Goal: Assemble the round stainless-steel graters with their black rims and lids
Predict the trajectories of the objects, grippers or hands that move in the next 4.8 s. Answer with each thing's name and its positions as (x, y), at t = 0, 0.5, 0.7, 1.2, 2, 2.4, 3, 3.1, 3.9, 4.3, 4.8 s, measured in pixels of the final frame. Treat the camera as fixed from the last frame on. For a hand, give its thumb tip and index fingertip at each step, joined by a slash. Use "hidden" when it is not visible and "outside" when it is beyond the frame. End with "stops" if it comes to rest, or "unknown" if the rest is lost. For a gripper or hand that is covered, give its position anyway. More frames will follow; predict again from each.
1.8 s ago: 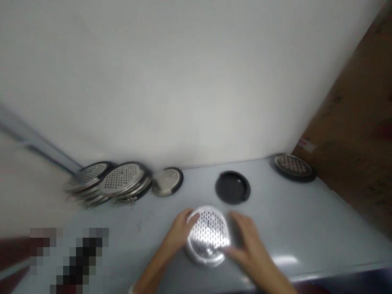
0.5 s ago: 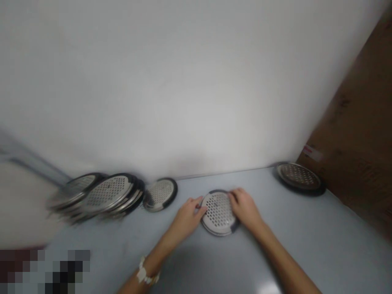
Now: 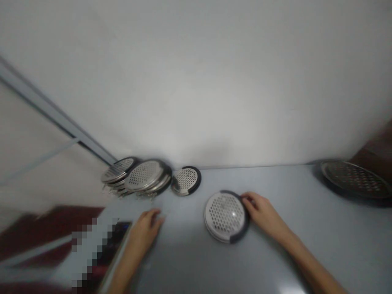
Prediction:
round perforated steel case: (225, 216) (225, 216) (225, 216) (226, 228) hidden hidden hidden hidden hidden hidden hidden
black plastic rimmed holder: (230, 216) (230, 216) (230, 216) (230, 228) (222, 213) stops
small metal ring clip: hidden hidden (158, 223) (186, 212) (189, 228) (192, 217) (212, 213) (212, 213) (210, 214) (213, 214) (218, 211)
small metal hook clasp: hidden hidden hidden hidden hidden (161, 214) (175, 215) (176, 215) (202, 216) (207, 213) (214, 211)
left hand: (161, 217)/(160, 213) (158, 224)/(160, 224) (160, 224)/(160, 227) (199, 213)/(198, 216) (200, 228)/(197, 223) (203, 215)/(201, 218) (165, 215)/(165, 216) (167, 214)/(166, 216) (205, 217)/(207, 216) (215, 212)/(215, 217) (220, 211)/(223, 214)
right hand: (244, 197)/(240, 200) (233, 269)/(223, 213) (236, 272)/(225, 217) (236, 258)/(230, 230) (206, 193)/(212, 192) (206, 221)/(201, 215) (214, 217)/(214, 226) (214, 216)/(218, 231) (210, 218)/(216, 234) (217, 220)/(211, 219) (223, 216)/(219, 214)

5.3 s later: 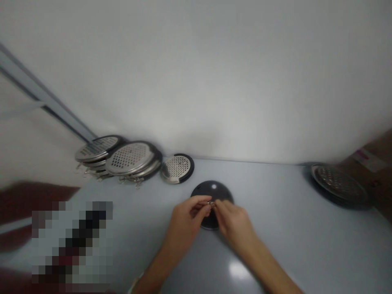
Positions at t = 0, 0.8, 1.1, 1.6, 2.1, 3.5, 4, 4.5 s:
small metal ring clip: (213, 203) (212, 206) (212, 206) (212, 207) (210, 205) (206, 224) (206, 225) hidden
small metal hook clasp: (209, 203) (210, 207) (211, 206) (210, 208) (208, 205) (203, 226) (203, 228) hidden
left hand: (210, 205)/(213, 202) (212, 210)/(213, 216) (210, 208)/(211, 208) (213, 207)/(210, 211) (209, 201)/(205, 198) (203, 222)/(206, 228) (203, 222)/(206, 230) (212, 233)/(216, 216)
right hand: (217, 208)/(212, 208) (214, 212)/(208, 206) (215, 209)/(211, 212) (217, 211)/(212, 217) (214, 211)/(212, 216) (215, 230)/(202, 226) (217, 233)/(202, 227) (220, 229)/(208, 227)

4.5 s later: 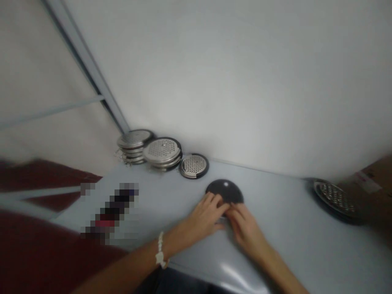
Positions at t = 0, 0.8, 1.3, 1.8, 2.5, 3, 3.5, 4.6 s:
black plastic rimmed holder: (224, 199) (200, 168) (198, 161) stops
perforated steel lid: hidden hidden hidden hidden (254, 204) (211, 210) (200, 204) (200, 204)
thin steel grater disc: (335, 198) (335, 198) (335, 198) (333, 193) (253, 198) (210, 205) (203, 203) (200, 198)
cream metal base dish: hidden hidden hidden hidden hidden (257, 212) (259, 213) (239, 234)
black plastic rimmed holder: (337, 203) (337, 203) (337, 203) (335, 199) (258, 204) (253, 216) (254, 218) (279, 207)
left hand: (223, 221)/(227, 208) (193, 174)/(190, 175) (187, 181)/(191, 175) (192, 189)/(195, 181) (219, 198)/(212, 190) (202, 200)/(200, 193) (229, 230)/(237, 224) (195, 202)/(189, 187)
right hand: (232, 217)/(222, 214) (244, 210)/(237, 201) (325, 211)/(339, 207) (351, 205)/(358, 205) (279, 208)/(272, 195) (269, 210)/(263, 201) (267, 207)/(260, 199) (234, 251)/(237, 233)

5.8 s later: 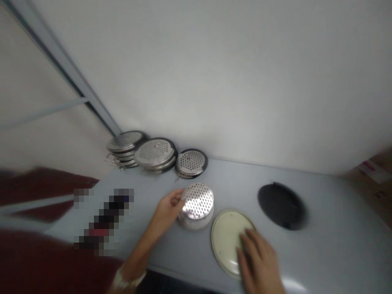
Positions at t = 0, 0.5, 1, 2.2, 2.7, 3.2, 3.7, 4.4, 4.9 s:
thin steel grater disc: (197, 201) (197, 200) (198, 209) (239, 200) (233, 186) (242, 231) (249, 236) (235, 235) (237, 235)
left hand: (186, 200)/(187, 192) (186, 204)/(184, 202) (184, 217)/(180, 214) (220, 206)/(228, 201) (220, 195)/(222, 194) (223, 224)/(231, 218) (198, 219)/(199, 212) (220, 257)/(221, 239) (195, 226)/(197, 229)
right hand: (239, 253)/(240, 236) (240, 253)/(240, 236) (237, 246)/(237, 232) (239, 199)/(238, 202) (247, 194)/(246, 191) (263, 227)/(254, 222) (265, 230)/(264, 223) (241, 250)/(246, 227) (242, 252)/(249, 228)

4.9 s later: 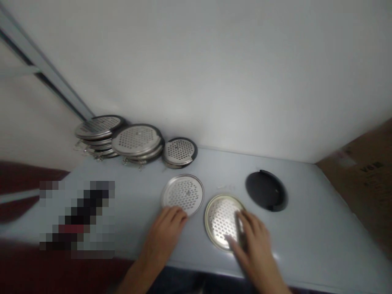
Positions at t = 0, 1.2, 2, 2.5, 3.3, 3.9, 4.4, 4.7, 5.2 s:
perforated steel lid: (183, 197) (223, 225) (225, 226) (225, 228) (224, 231) (222, 223) (233, 225) (233, 227) (239, 227)
cream metal base dish: (226, 221) (222, 230) (224, 231) (224, 231) (222, 229) (221, 227) hidden hidden hidden
black plastic rimmed holder: (266, 190) (266, 190) (266, 190) (266, 190) (266, 190) (261, 193) (243, 219) (243, 221) (241, 224)
left hand: (184, 217)/(186, 219) (199, 212)/(205, 215) (209, 221)/(205, 221) (209, 221)/(212, 204) (209, 217)/(209, 206) (207, 212)/(204, 204) (215, 218)/(216, 209) (216, 217)/(215, 213) (222, 211)/(224, 211)
right hand: (230, 235)/(236, 214) (224, 253)/(241, 213) (224, 255)/(239, 215) (226, 254)/(238, 216) (232, 242)/(234, 219) (277, 197)/(277, 188) (258, 220)/(257, 213) (253, 219)/(258, 211) (260, 221)/(255, 212)

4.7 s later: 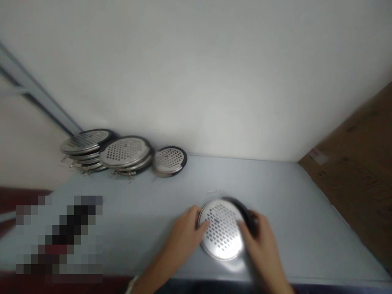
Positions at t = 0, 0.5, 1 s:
perforated steel lid: (221, 229) (227, 229) (231, 228)
left hand: (206, 222)/(205, 219) (212, 216)/(214, 216) (210, 190)/(212, 192)
right hand: (242, 220)/(247, 212) (248, 222)/(244, 214) (253, 220)/(252, 211)

